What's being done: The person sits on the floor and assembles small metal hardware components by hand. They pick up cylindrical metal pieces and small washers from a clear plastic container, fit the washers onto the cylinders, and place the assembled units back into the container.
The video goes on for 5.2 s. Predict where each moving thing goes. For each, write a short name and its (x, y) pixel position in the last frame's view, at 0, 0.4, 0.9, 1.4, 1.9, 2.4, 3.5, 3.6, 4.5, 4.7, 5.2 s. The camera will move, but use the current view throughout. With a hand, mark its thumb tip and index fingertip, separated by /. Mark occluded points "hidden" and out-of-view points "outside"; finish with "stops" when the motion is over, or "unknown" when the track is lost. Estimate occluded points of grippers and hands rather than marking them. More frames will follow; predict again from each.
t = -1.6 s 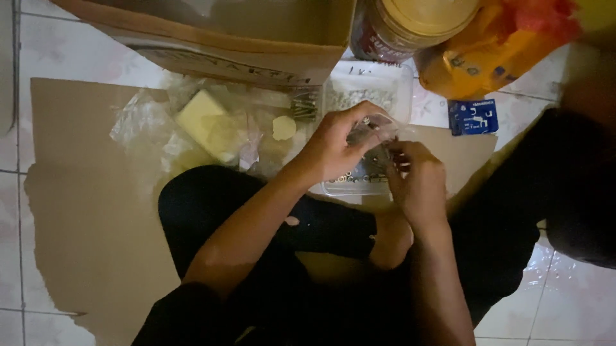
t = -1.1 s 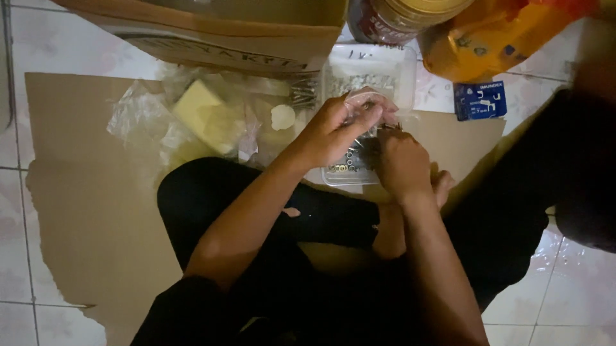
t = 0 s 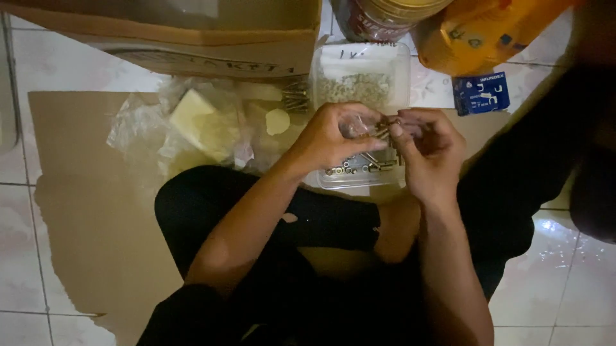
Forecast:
small clear plastic bag: (356, 126) (353, 117) (345, 114) (343, 114) (351, 129) (342, 124) (333, 118) (332, 118) (342, 127) (342, 128) (338, 124)
metal bolt: (395, 123) (394, 128) (388, 135) (386, 135) (380, 140) (366, 130) (358, 120) (357, 121) (366, 128) stops
cylindrical metal sleeve: (383, 122) (377, 116) (374, 110) (371, 110) (376, 133) (368, 126) (360, 116) (360, 117) (364, 128) stops
left hand: (381, 147)/(381, 121) (379, 130)/(375, 114) (382, 129)/(373, 115) (382, 128)/(374, 120) (376, 146)/(374, 130) (361, 139)/(363, 124) (358, 132)/(356, 117) (357, 133)/(357, 118) (362, 140)/(365, 125) (359, 141)/(364, 126) (360, 135)/(364, 119)
right hand: (391, 125)/(401, 114) (421, 125)/(429, 132) (397, 142)/(412, 157) (393, 141)/(411, 161) (373, 137)/(390, 143) (355, 159)/(359, 144) (340, 171)/(349, 160) (344, 162)/(345, 158) (374, 129)/(377, 123) (374, 131)/(378, 123) (380, 122)/(380, 129)

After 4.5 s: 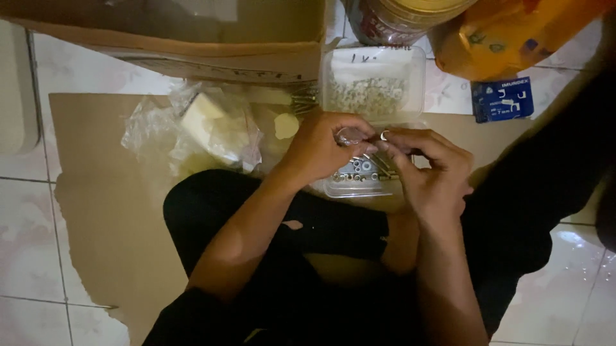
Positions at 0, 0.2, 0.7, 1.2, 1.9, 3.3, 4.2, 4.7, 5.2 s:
small clear plastic bag: (350, 136) (351, 137) (346, 134) (343, 128) (356, 138) (353, 144) (338, 133) (340, 139) (347, 143)
small metal washer: (385, 136) (386, 134) (379, 132) (376, 126) (389, 138) (389, 144) (381, 127) (382, 134) (380, 137)
small metal nut: hidden hidden hidden hidden (400, 136) (395, 144) (381, 127) (383, 134) (381, 137)
left hand: (371, 151)/(374, 136) (368, 151)/(374, 136) (369, 146)/(373, 129) (366, 141)/(370, 126) (377, 152)/(380, 138) (371, 153)/(380, 145) (366, 138)/(370, 128) (360, 141)/(371, 134) (369, 147)/(371, 140)
right hand: (384, 141)/(386, 134) (383, 142)/(387, 135) (390, 134)/(390, 140) (355, 170)/(361, 155) (395, 142)/(430, 128) (389, 158)/(401, 146) (378, 136)/(387, 124) (372, 147)/(405, 109) (384, 146)/(384, 137)

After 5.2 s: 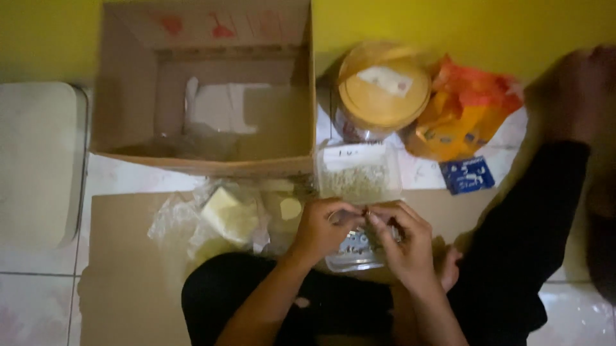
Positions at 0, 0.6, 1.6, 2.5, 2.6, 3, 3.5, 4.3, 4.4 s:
small clear plastic bag: (341, 217) (335, 209) (356, 216) (363, 225) (360, 226) (359, 223) (348, 213) (335, 209) (332, 207)
metal bolt: (364, 212) (360, 204) (388, 213) hidden hidden hidden hidden hidden hidden
cylindrical metal sleeve: (361, 213) (357, 205) (384, 213) hidden hidden hidden hidden hidden hidden
left hand: (359, 219)/(360, 213) (356, 211)/(355, 204) (374, 230)/(372, 207) (380, 245)/(371, 203) (380, 243)/(370, 204) (376, 240)/(370, 205) (367, 223)/(357, 194) (358, 216)/(349, 190) (355, 211)/(348, 189)
right hand: (370, 217)/(368, 210) (362, 206)/(361, 201) (378, 210)/(373, 211) (376, 219)/(392, 218) (364, 212)/(372, 214) (375, 215)/(373, 212) (389, 205)/(388, 201) (369, 228)/(368, 218) (372, 228)/(369, 214)

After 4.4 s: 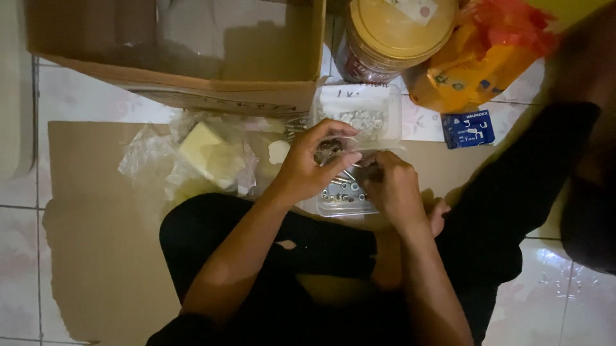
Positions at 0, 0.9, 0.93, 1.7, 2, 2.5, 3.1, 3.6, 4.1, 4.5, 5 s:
small clear plastic bag: (333, 151) (335, 149) (336, 150) (335, 146) (340, 153) (343, 152) (348, 162) (343, 156) (330, 144) stops
metal bolt: hidden (361, 151) (362, 152) (357, 148) (364, 159) (363, 158) (371, 163) (370, 157) (355, 143) (357, 142) (360, 142)
cylindrical metal sleeve: hidden (370, 160) (370, 158) (380, 163) (379, 166) (371, 167) (374, 165) (372, 157) (354, 143) stops
left hand: (359, 157)/(353, 132) (364, 162)/(356, 143) (364, 162)/(357, 144) (363, 155)/(358, 149) (371, 167)/(365, 161) (365, 167)/(363, 155) (374, 174)/(366, 180) (372, 168)/(367, 161) (361, 155)/(355, 146) stops
right hand: (367, 180)/(366, 165) (367, 168)/(379, 160) (368, 168)/(381, 160) (384, 168)/(384, 156) (382, 169)/(380, 162) (373, 178)/(373, 165) (377, 170)/(379, 162) (381, 165)/(389, 153) (368, 186)/(366, 174) (351, 176)/(351, 173) (344, 195)/(355, 191)

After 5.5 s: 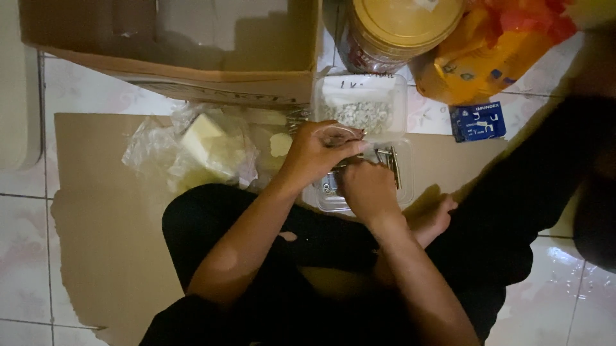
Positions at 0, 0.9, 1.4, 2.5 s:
small clear plastic bag: (336, 136) (343, 144) (344, 153) (335, 144)
metal bolt: (362, 134) (370, 140) (374, 152) (362, 138)
cylindrical metal sleeve: (360, 135) (368, 141) (371, 152) (359, 139)
small metal washer: hidden (389, 150) (382, 151) (366, 138)
left hand: (366, 149)/(361, 140) (371, 153)/(366, 144) (368, 162)/(373, 150) (364, 146)/(362, 136)
right hand: (353, 183)/(356, 182) (393, 155)/(400, 156) (378, 155)/(383, 147) (354, 174)/(349, 165)

